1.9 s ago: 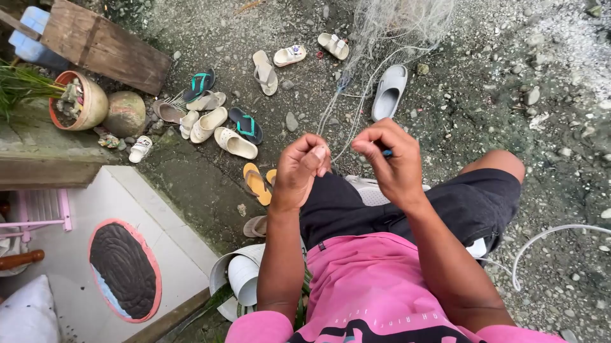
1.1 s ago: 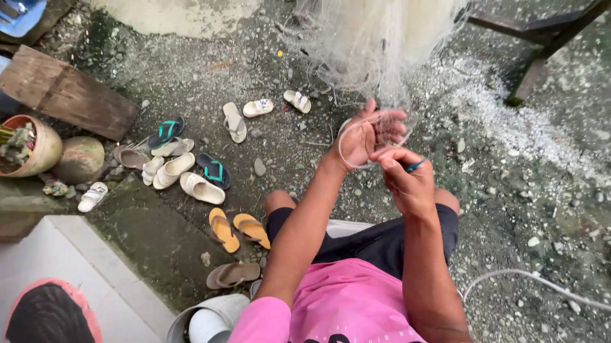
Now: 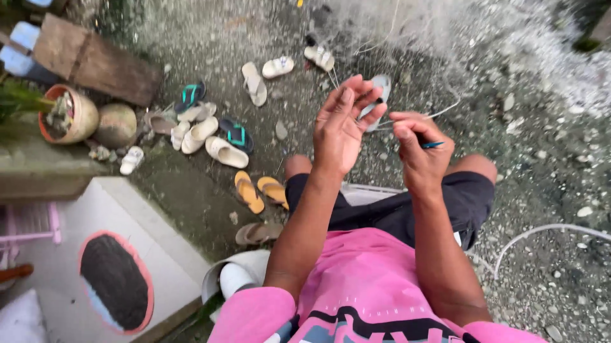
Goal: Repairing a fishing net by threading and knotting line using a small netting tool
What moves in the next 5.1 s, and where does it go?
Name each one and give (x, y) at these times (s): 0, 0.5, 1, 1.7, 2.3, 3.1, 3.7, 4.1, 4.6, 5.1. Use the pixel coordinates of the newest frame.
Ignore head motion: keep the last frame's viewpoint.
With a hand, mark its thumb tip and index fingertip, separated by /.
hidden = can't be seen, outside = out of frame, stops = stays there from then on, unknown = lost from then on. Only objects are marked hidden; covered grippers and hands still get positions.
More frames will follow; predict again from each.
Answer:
blue netting needle: (432, 146) (409, 144) (416, 148) (427, 133) (403, 122) (369, 106) (379, 130) (441, 135) (417, 133) (401, 132)
white fishing net with edge cord: (401, 38) (390, 64) (415, 45) (414, 24) (405, 32) (404, 25) (399, 31) (394, 37) (399, 46) (395, 40)
left hand: (348, 94)/(358, 78) (352, 112)/(352, 96) (371, 126)/(363, 104) (371, 120)/(350, 85) (366, 115)/(339, 97) (372, 118)/(340, 106) (364, 114)/(336, 106) (356, 123)/(333, 118) (348, 132)/(327, 126) (332, 109)/(337, 106)
right hand: (396, 130)/(397, 127) (372, 133)/(376, 130) (380, 135)/(383, 135) (393, 107)/(392, 109) (402, 98)/(389, 84) (340, 127)/(349, 123) (374, 122)/(403, 81) (401, 157)/(433, 117) (343, 228)/(316, 222) (375, 128)/(375, 125)

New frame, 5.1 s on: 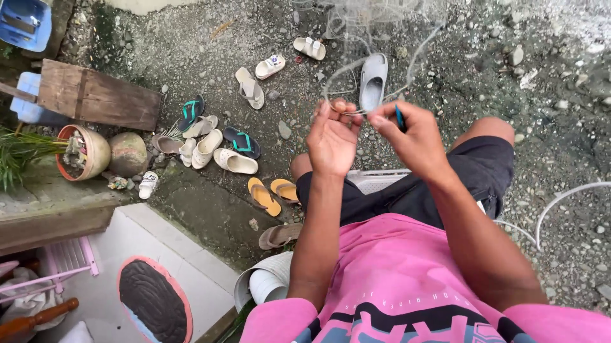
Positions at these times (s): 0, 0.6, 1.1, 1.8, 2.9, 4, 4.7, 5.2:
blue netting needle: (399, 118) (416, 109) (401, 116) (380, 128) (379, 145) (387, 94) (440, 108) (384, 108)
white fishing net with edge cord: (377, 24) (376, 25) (354, 35) (347, 45) (336, 38) (342, 30) (338, 39) (361, 28)
left hand: (324, 106)/(329, 103) (331, 94)/(338, 82) (308, 97)/(317, 84) (312, 99)/(320, 90) (307, 93)/(313, 85) (362, 119)/(339, 97) (318, 111)/(300, 104) (342, 109)/(322, 101)
right hand: (372, 118)/(371, 116) (394, 108)/(391, 109) (375, 193)/(374, 174) (363, 126)/(360, 123) (362, 140)/(361, 136) (387, 87)/(357, 84) (406, 113)/(411, 112) (353, 123)/(359, 96)

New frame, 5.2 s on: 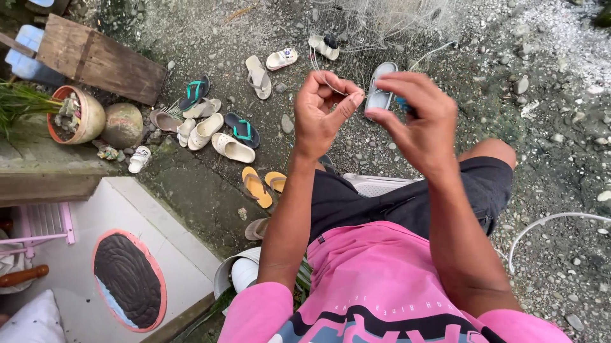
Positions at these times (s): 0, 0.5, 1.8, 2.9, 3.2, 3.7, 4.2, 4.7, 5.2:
blue netting needle: (402, 102) (394, 113) (479, 238) (406, 101) (396, 105) (378, 83) (365, 83) (346, 74) (339, 132)
white fishing net with edge cord: (391, 21) (394, 9) (396, 13) (399, 35) (397, 39) (376, 38) (377, 21) outside outside
left hand: (359, 98)/(341, 88) (357, 96)/(340, 87) (358, 84)/(364, 75) (367, 106)/(374, 96) (367, 107)/(371, 94) (355, 98)/(359, 92) (346, 101)/(350, 97) (346, 82)/(350, 77) (332, 77)/(340, 73)
right hand: (369, 113)/(379, 87) (366, 105)/(368, 97) (528, 285)/(561, 290) (379, 94)/(386, 94) (380, 91)/(384, 91) (385, 82)/(380, 75) (369, 78)/(365, 78) (341, 76)/(332, 67) (333, 140)/(337, 128)

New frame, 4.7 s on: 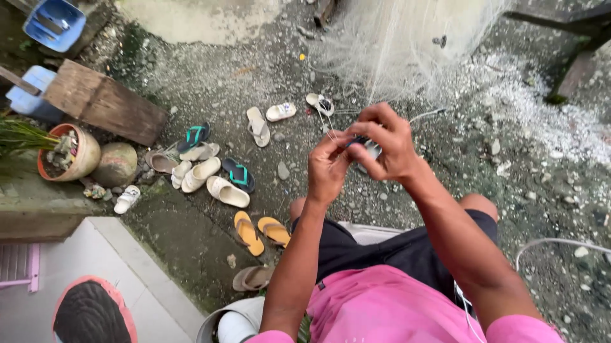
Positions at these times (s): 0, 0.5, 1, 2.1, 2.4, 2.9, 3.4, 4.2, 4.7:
blue netting needle: (361, 142) (354, 189) (366, 166) (458, 181) (406, 179) (375, 223) (406, 177) (359, 146) (361, 142)
white fishing net with edge cord: (396, 52) (394, 55) (387, 61) (371, 93) (376, 107) (389, 115) (384, 88) stops
left hand: (358, 146)/(361, 142) (345, 141)/(352, 138) (348, 141)/(353, 138) (360, 153)/(367, 151) (357, 158)/(363, 158) (359, 166)/(369, 171) (336, 156)/(340, 152) (344, 147)/(344, 162) (344, 153)/(350, 162)
right hand: (357, 143)/(349, 135) (348, 196)/(352, 186) (361, 153)/(357, 144) (452, 188)/(461, 177) (393, 184)/(397, 172) (370, 208)/(354, 203) (380, 178)/(374, 175) (363, 143)/(364, 144) (359, 145)/(355, 134)

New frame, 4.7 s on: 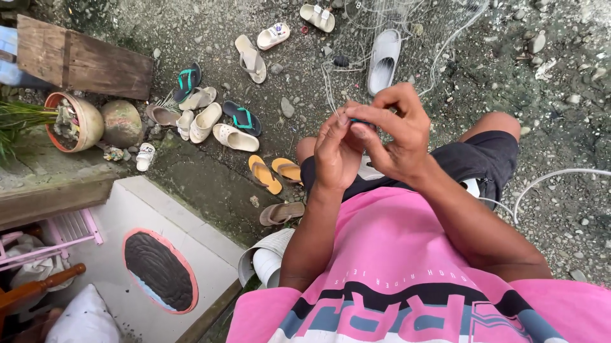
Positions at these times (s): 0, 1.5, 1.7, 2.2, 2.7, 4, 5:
blue netting needle: (359, 122) (356, 124) (350, 129) (339, 140) (350, 127) hidden hidden
white fishing net with edge cord: (396, 19) (377, 25) (380, 20) (387, 10) (382, 13) (370, 8) (373, 12)
left hand: (343, 119)/(352, 129) (318, 134)/(327, 129) (322, 134)/(332, 127) (330, 142)/(335, 122) (352, 140)/(332, 134) (330, 139)/(308, 129) (315, 120)/(314, 119)
right hand: (357, 128)/(351, 111) (365, 118)/(371, 114) (364, 125)/(364, 121) (327, 162)/(320, 158) (326, 210)/(320, 198) (315, 326)/(302, 323) (324, 148)/(318, 144)

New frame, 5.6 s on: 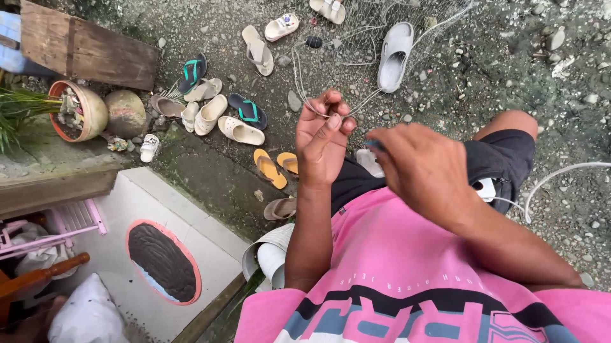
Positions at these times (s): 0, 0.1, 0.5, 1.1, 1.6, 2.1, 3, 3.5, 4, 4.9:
blue netting needle: (374, 145) (354, 161) (329, 170) (319, 174) (325, 170) (320, 174) (342, 188) (364, 199) (387, 174) (385, 128)
white fishing net with edge cord: (387, 19) (380, 25) (371, 35) (400, 14) outside outside outside outside (418, 15) (432, 18)
left hand: (337, 120)/(323, 113) (339, 120)/(322, 114) (340, 121)/(318, 115) (350, 116)/(322, 114) (353, 119)/(326, 115) (350, 116)/(324, 115) (355, 133)/(332, 129) (365, 144)/(345, 141) (356, 134)/(347, 149) (361, 122)/(368, 132)
right hand: (372, 149)/(372, 133) (359, 162)/(353, 149) (333, 170)/(328, 156) (318, 174)/(313, 153) (322, 171)/(317, 149) (320, 174)/(316, 154) (336, 188)/(323, 173) (346, 199)/(337, 182) (382, 180)/(370, 153) (401, 126)/(395, 125)

